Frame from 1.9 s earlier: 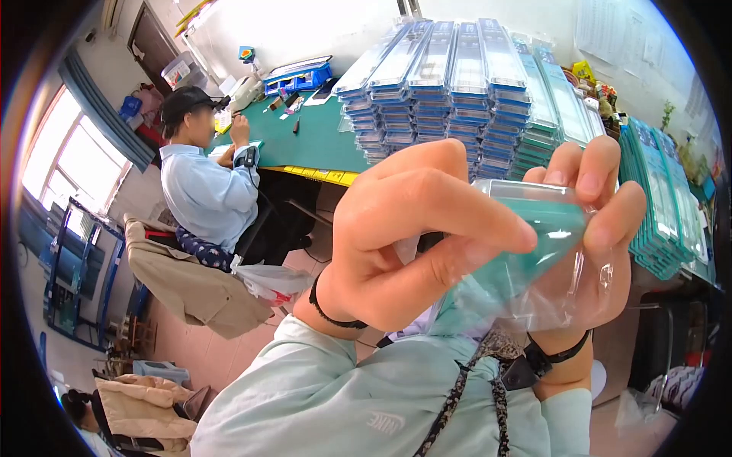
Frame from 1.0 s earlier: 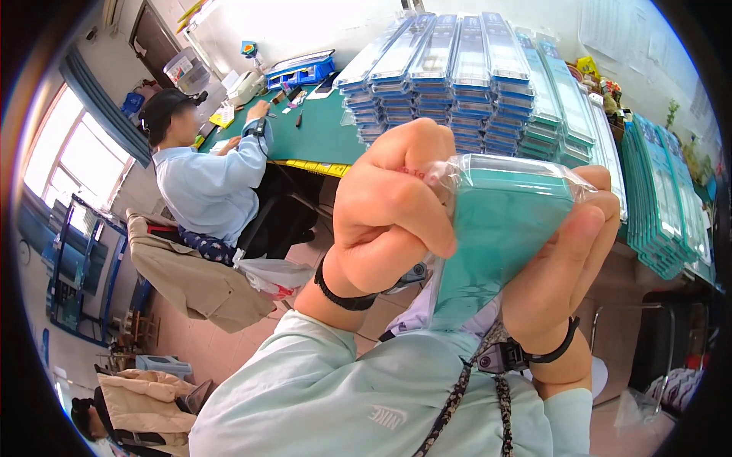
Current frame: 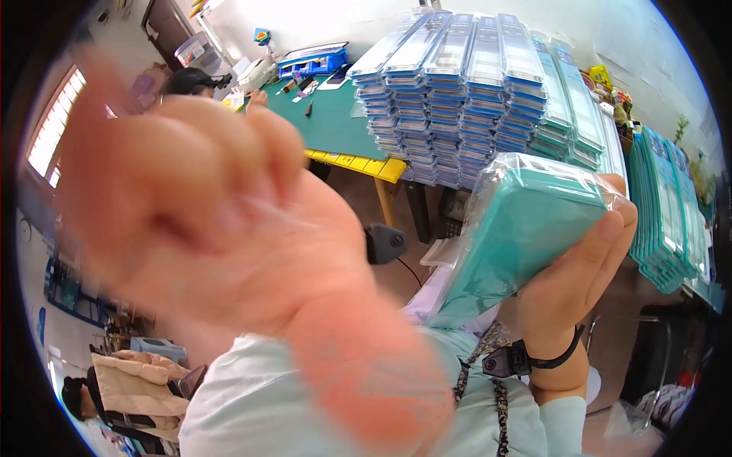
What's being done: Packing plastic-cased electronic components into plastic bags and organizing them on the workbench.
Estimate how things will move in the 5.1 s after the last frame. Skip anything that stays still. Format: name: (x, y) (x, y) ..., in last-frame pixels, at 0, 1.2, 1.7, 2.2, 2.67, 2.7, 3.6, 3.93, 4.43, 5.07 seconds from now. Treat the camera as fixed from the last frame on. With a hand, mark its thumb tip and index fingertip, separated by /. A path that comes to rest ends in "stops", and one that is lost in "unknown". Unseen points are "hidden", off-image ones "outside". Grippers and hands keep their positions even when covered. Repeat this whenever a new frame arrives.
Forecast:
long teal case in clear bag: (515, 234) outside (448, 322) (397, 386) (423, 390) (438, 363) (688, 333) (693, 233) (639, 169) (606, 140)
right hand: (611, 217)/(578, 202) (602, 248)/(563, 230) (580, 231)/(565, 206) (588, 222)/(549, 200) (510, 299)/(482, 240) (483, 313)/(468, 241) unknown

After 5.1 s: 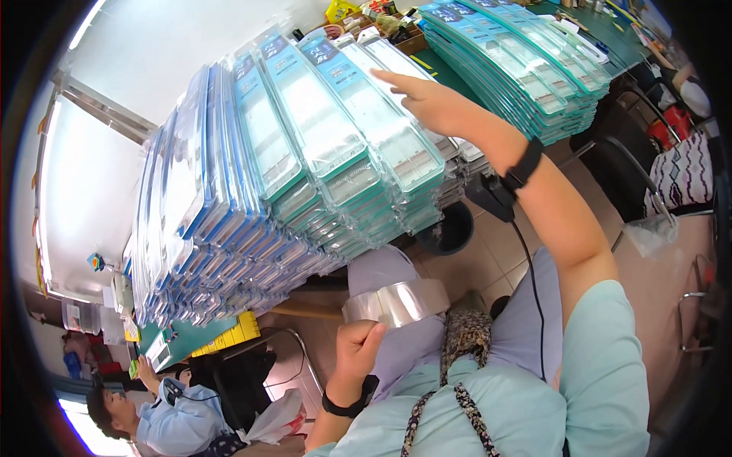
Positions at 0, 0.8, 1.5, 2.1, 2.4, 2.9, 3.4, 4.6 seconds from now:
long teal case in clear bag: (372, 109) (375, 124) stops
left hand: (383, 325)/(365, 345) (411, 324)/(391, 344) (431, 346)/(406, 364) (410, 345)/(400, 361) (358, 321)/(417, 326) (435, 323)/(484, 308) (454, 316)/(469, 294) (454, 303)/(458, 291)
right hand: (396, 97)/(373, 79) (403, 128)/(396, 112) (357, 183)/(355, 144) (399, 240)/(408, 209) (432, 374)/(417, 363) (471, 336)/(465, 333) (473, 317)/(466, 315) (470, 308)/(463, 297)

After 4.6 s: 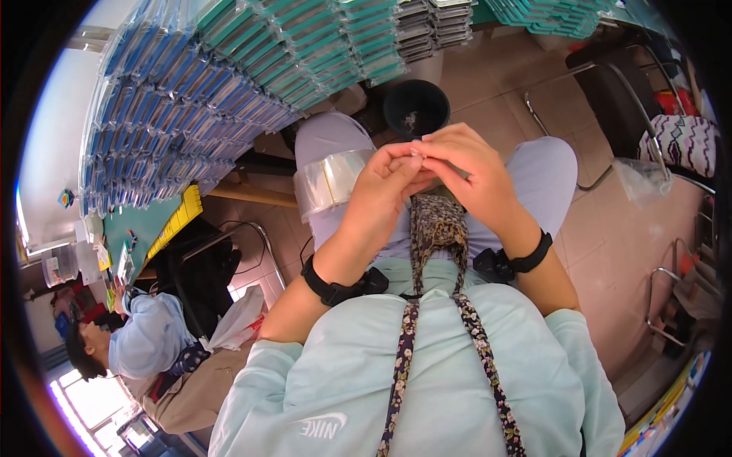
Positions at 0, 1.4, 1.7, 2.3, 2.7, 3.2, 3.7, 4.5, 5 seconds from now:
thin adhesive backing strip: (419, 154) (449, 141) (422, 126) (411, 105) (407, 93) (409, 95) (413, 96) stops
left hand: (413, 156)/(420, 147) (440, 149)/(445, 137) (420, 125)/(415, 122) (413, 104)/(401, 103) (408, 91)/(403, 92) (409, 94)/(401, 90) (414, 97)/(409, 88) stops
right hand: (432, 164)/(423, 146) (456, 140)/(454, 123) (503, 149)/(510, 116) (545, 150)/(554, 142) (539, 144)/(547, 137) stops

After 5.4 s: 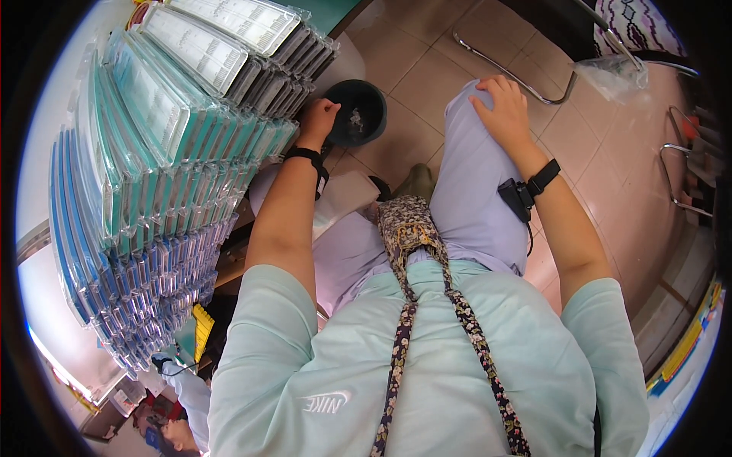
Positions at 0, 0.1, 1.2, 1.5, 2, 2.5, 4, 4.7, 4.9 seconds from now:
long clear plastic bag: hidden hidden hidden hidden hidden hidden (503, 146) (327, 290) (358, 293)
left hand: (338, 105)/(334, 106) (337, 108)/(331, 107) (339, 113)/(329, 109) (343, 112)/(336, 111) (337, 198)/(322, 177) (324, 252)/(284, 216) (321, 269)/(279, 238) (354, 312)/(368, 304) (409, 336)/(406, 330)

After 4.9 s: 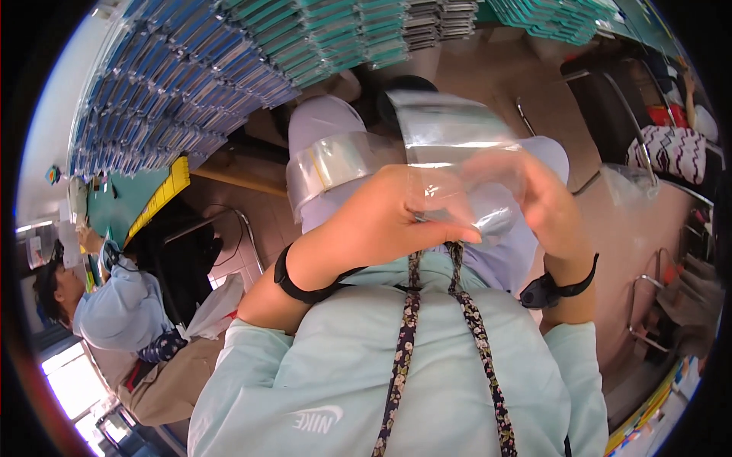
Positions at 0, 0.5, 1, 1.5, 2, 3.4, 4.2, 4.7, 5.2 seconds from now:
long clear plastic bag: (457, 154) (512, 130) (490, 134) (440, 115) (500, 121) (511, 114) (485, 95) (498, 114) (437, 102)
left hand: (463, 239)/(466, 229) (458, 208)/(464, 186) (477, 235)/(473, 144) (417, 132)/(449, 138) (415, 134)/(397, 106) (490, 165)/(507, 159) (469, 130)/(470, 127) (478, 152)/(480, 161) (435, 148)/(429, 152)
right hand: (521, 208)/(481, 156) (521, 180)/(538, 183) (459, 172)/(479, 169) (463, 166)/(503, 99) (516, 149)/(515, 143) (594, 161)/(595, 122) unknown

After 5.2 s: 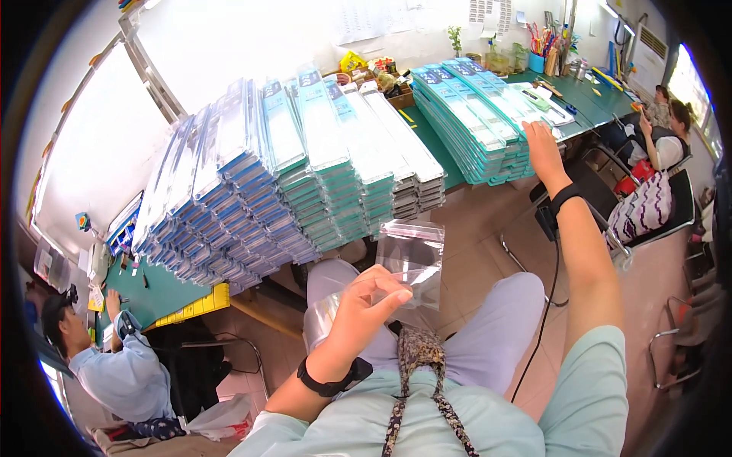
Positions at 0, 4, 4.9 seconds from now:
long clear plastic bag: (409, 268) (502, 311) (504, 330)
long teal case with blue label: (498, 91) (461, 357) (518, 332)
left hand: (409, 296)/(406, 299) (464, 340)/(481, 313) (417, 365)/(421, 319)
right hand: (537, 142)/(526, 125) (670, 329)/(665, 299) (611, 341)/(602, 292)

